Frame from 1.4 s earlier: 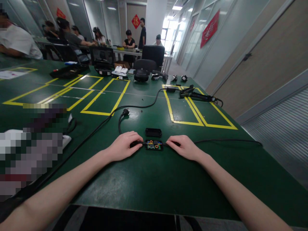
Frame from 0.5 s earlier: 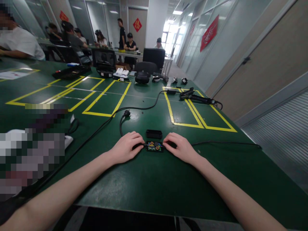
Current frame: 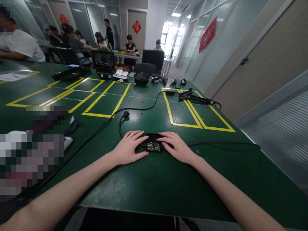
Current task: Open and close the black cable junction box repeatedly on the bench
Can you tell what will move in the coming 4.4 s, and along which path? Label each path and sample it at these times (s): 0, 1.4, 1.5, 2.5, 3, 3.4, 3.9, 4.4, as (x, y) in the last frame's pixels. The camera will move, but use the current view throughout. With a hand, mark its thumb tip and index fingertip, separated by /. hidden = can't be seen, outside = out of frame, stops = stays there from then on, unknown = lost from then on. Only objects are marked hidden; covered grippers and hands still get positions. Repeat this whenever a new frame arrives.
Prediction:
black power cord with inline circuit board: (154, 146) (154, 148) (153, 148) (155, 155) (156, 154) (156, 153) (154, 150) (153, 150)
black junction box lid: (153, 137) (154, 146) (153, 146) (155, 153) (156, 153) (156, 151) (154, 149) (153, 148)
black junction box base: (154, 150) (154, 151) (153, 151) (155, 158) (156, 156) (156, 156) (154, 153) (153, 152)
left hand: (147, 154)/(149, 137) (144, 152)/(148, 141) (144, 152)/(148, 144) (148, 159)/(148, 152) (151, 158)/(150, 151) (152, 157)/(154, 148) (152, 155)/(153, 143) (152, 154)/(151, 147)
right hand: (162, 143)/(155, 141) (161, 146)/(159, 145) (160, 148)/(160, 148) (157, 160)/(154, 151) (153, 160)/(152, 150) (155, 160)/(152, 147) (157, 156)/(154, 148) (155, 157)/(154, 149)

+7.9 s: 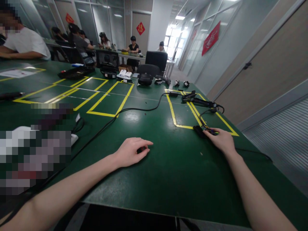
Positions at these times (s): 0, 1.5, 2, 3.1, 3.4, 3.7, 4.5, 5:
black power cord with inline circuit board: (208, 130) (156, 155) (155, 153) (154, 143) (153, 145) (153, 142) (154, 144) (156, 147)
black junction box lid: hidden (157, 142) (156, 142) (156, 131) stops
black junction box base: (200, 132) (155, 153) stops
left hand: (148, 150)/(153, 146) (153, 167)/(154, 151) (151, 157)/(153, 149) (141, 141)/(140, 142) (138, 138)/(133, 143) (135, 135)/(127, 141) (138, 139)/(125, 145) (139, 138)/(125, 143)
right hand: (202, 130)/(206, 130) (158, 164)/(152, 149) (160, 157)/(155, 150) (171, 144)/(172, 147) (169, 146)/(175, 152) (176, 139)/(186, 151) (181, 140)/(194, 151) (179, 144)/(193, 153)

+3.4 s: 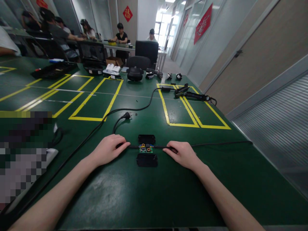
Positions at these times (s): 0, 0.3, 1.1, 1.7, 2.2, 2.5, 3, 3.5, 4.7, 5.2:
black power cord with inline circuit board: (146, 148) (146, 146) (147, 148) (149, 152) (147, 156) (147, 155) (148, 155) (147, 155) (146, 151) (146, 152)
left hand: (129, 143)/(125, 149) (126, 140)/(118, 147) (130, 145)/(117, 151) (130, 144)/(115, 151) (130, 146)/(115, 152) (130, 147)/(119, 153) (136, 152)/(138, 154) (137, 156)/(140, 156) (139, 155)/(144, 145) (140, 157)/(145, 146)
right hand: (163, 148)/(169, 153) (170, 141)/(180, 152) (175, 141)/(189, 150) (173, 146)/(188, 154) (171, 147)/(187, 153) (169, 150)/(183, 155) (159, 157)/(157, 157) (158, 157)/(160, 162) (152, 153)/(144, 147) (152, 154)/(146, 149)

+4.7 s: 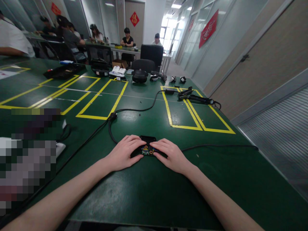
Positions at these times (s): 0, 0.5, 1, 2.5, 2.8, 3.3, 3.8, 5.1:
black junction box lid: (148, 139) (149, 140) (149, 140) (150, 141) (150, 143) (150, 146) (151, 149) (149, 151)
left hand: (141, 154)/(147, 145) (141, 156)/(147, 146) (141, 156)/(149, 146) (141, 154)/(147, 148) (141, 154)/(147, 148) (143, 154)/(143, 151) (141, 154)/(143, 144) (141, 157)/(144, 150)
right hand: (154, 152)/(147, 146) (154, 154)/(148, 149) (155, 154)/(148, 147) (158, 144)/(153, 140) (158, 146)/(154, 144) (158, 147)/(154, 146) (162, 155)/(160, 155) (155, 159)/(155, 158)

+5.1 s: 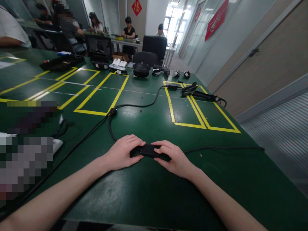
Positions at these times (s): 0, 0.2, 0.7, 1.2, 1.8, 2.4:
black power cord with inline circuit board: (150, 151) (149, 152) (148, 151) (151, 155) (151, 158) (164, 149)
black junction box lid: (150, 150) (149, 150) (148, 149) (151, 154) (151, 156) (164, 147)
black junction box base: (150, 155) (149, 155) (148, 153) (151, 158) (151, 161) (163, 151)
left hand: (141, 155)/(144, 148) (142, 156)/(145, 148) (144, 154)/(146, 145) (145, 160)/(147, 151) (150, 164)/(149, 153) (148, 155)/(151, 137)
right hand: (156, 158)/(156, 157) (155, 157)/(155, 156) (150, 155)/(147, 147) (151, 159)/(149, 151) (148, 165)/(151, 156) (159, 154)/(160, 146)

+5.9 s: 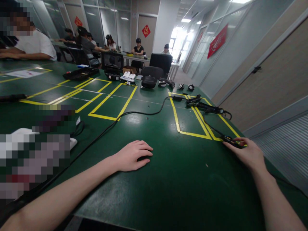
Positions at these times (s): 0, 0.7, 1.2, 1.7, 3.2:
black power cord with inline circuit board: (234, 142) (231, 142) (217, 141) (204, 140) (164, 169)
black junction box base: (227, 139) (222, 139) (208, 141) (195, 142) (161, 185)
left hand: (150, 161)/(153, 158) (149, 160)/(153, 158) (149, 161)/(153, 158) (149, 161)/(153, 158) (154, 177)/(161, 153)
right hand: (225, 141)/(232, 142) (223, 142)/(226, 142) unknown

